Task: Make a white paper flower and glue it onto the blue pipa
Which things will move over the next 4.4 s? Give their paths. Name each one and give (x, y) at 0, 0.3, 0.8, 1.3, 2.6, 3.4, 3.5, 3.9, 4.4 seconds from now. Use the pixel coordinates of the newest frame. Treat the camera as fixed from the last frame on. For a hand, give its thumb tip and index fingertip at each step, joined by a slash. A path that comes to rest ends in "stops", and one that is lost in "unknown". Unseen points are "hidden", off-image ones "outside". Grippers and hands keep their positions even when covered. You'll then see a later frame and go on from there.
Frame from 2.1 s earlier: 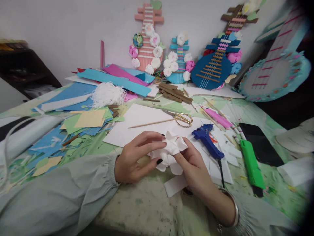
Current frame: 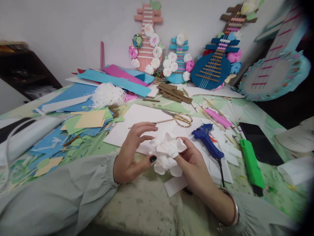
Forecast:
left hand: (155, 155)/(156, 129) (165, 159)/(165, 144) (163, 154)/(160, 144) (163, 160)/(163, 152) (140, 120)/(150, 126) (132, 118)/(131, 112) (125, 116)/(123, 107) (99, 106)/(93, 98) (159, 144)/(159, 126)
right hand: (166, 154)/(171, 142) (166, 157)/(165, 148) (173, 148)/(170, 143) (175, 152)/(171, 147) (181, 147)/(181, 145) (182, 148)/(179, 144) (183, 148)/(180, 144) (183, 147)/(179, 141) (179, 145)/(178, 141)

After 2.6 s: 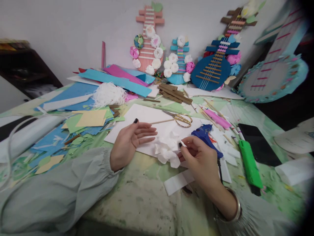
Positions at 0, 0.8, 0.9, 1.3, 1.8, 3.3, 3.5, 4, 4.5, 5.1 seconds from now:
white paper flower: (167, 148) (168, 150) (169, 149) (168, 149) (166, 148) (164, 141) (165, 140) (166, 145) (165, 148) (160, 139)
left hand: (141, 120)/(150, 125) (133, 117)/(133, 111) (126, 115)/(125, 107) (101, 104)/(95, 97) (159, 143)/(160, 126) (163, 154)/(167, 127) (161, 149)/(161, 122) (165, 158)/(165, 128) (166, 163)/(169, 130) (164, 154)/(163, 125)
right hand: (181, 147)/(181, 145) (182, 148)/(179, 144) (182, 148)/(180, 143) (183, 147)/(179, 141) (179, 144)/(178, 141) (175, 150)/(176, 148) (176, 149)/(180, 142) (177, 147)/(180, 138) (179, 148)/(179, 136) (171, 153)/(170, 150)

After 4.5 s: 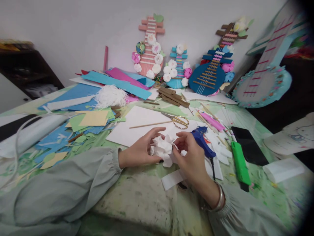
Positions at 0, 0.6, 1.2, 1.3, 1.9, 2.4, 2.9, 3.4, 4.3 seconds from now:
white paper flower: (163, 147) (159, 139) (162, 144) (162, 145) (161, 145) (160, 153) (160, 155) (161, 157) (164, 154)
left hand: (164, 161)/(167, 130) (162, 151)/(162, 126) (162, 155)/(164, 142) (162, 156)/(164, 144) (162, 153)/(165, 133) (160, 154)/(168, 139) (154, 157)/(170, 142) (158, 155)/(169, 148) (160, 155)/(168, 146)
right hand: (176, 147)/(176, 136) (168, 151)/(168, 148) (170, 150)/(172, 153) (170, 150)/(171, 153) (168, 150)/(169, 151) (170, 154)/(168, 154) (168, 160)/(161, 160) (168, 158)/(164, 156) (169, 151)/(168, 153)

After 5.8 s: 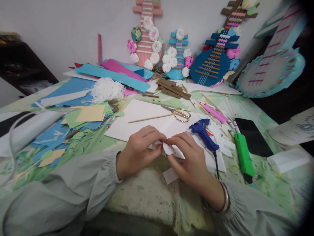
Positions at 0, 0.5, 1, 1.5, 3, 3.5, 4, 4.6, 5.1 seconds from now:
white paper flower: (167, 148) (168, 146) (165, 143) (164, 144) (163, 147) (161, 145) (155, 136) (154, 137) (158, 138)
left hand: (161, 144)/(167, 142) (159, 140)/(158, 137) (160, 141)/(159, 140) (159, 144)/(159, 147) (157, 139)/(158, 137) (156, 136)/(159, 136) (155, 129)/(155, 125) (156, 134)/(154, 130) (157, 135)/(156, 133)
right hand: (171, 152)/(166, 146) (165, 155)/(166, 134) (165, 151)/(167, 132) (168, 149)/(169, 131) (172, 144)/(173, 134) (168, 144)/(167, 136) (159, 130)/(162, 123) (165, 132)/(163, 130) (169, 128)/(170, 128)

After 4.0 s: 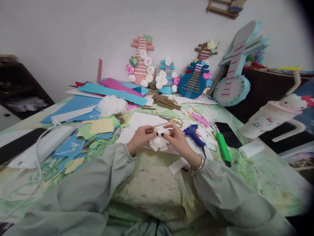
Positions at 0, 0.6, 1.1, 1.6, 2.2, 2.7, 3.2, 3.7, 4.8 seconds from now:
white paper flower: (159, 140) (160, 140) (162, 141) (163, 141) (161, 143) stops
blue hot glue gun: (193, 134) (193, 134) (193, 134) (193, 134) (193, 134) (193, 134) (192, 130) (196, 126) (181, 133)
left hand: (159, 134)/(158, 131) (161, 137)/(158, 135) (161, 139)/(160, 138) (163, 139)/(159, 138) (160, 137)/(160, 136) (157, 138)/(161, 137) (158, 137)/(159, 137) (156, 130)/(157, 132) (157, 130)/(158, 133)
right hand: (163, 135)/(164, 129) (168, 135)/(166, 134) (170, 132)/(170, 132) (169, 134)/(169, 130) (168, 136)/(167, 132) (165, 140)/(163, 136) (189, 133)/(194, 132) (194, 132)/(198, 133) (178, 143)/(177, 142)

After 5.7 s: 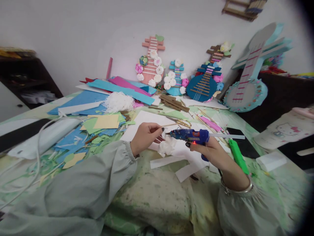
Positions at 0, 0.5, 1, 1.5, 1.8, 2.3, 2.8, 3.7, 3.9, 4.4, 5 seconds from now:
white paper flower: (167, 145) (167, 140) (167, 137) (171, 136) (170, 143) (170, 143) (168, 145) (169, 144) (169, 144) (169, 144) (174, 141)
blue hot glue gun: (192, 136) (194, 134) (197, 136) (199, 137) stops
left hand: (166, 130)/(165, 134) (162, 127)/(162, 130) (162, 127)/(162, 129) (164, 124)/(163, 126) (168, 129)/(167, 131) (169, 140)/(168, 133) (170, 139)/(169, 134) (165, 137)/(169, 134) (163, 138)/(170, 133) (164, 134)/(169, 132) (169, 141)/(176, 133)

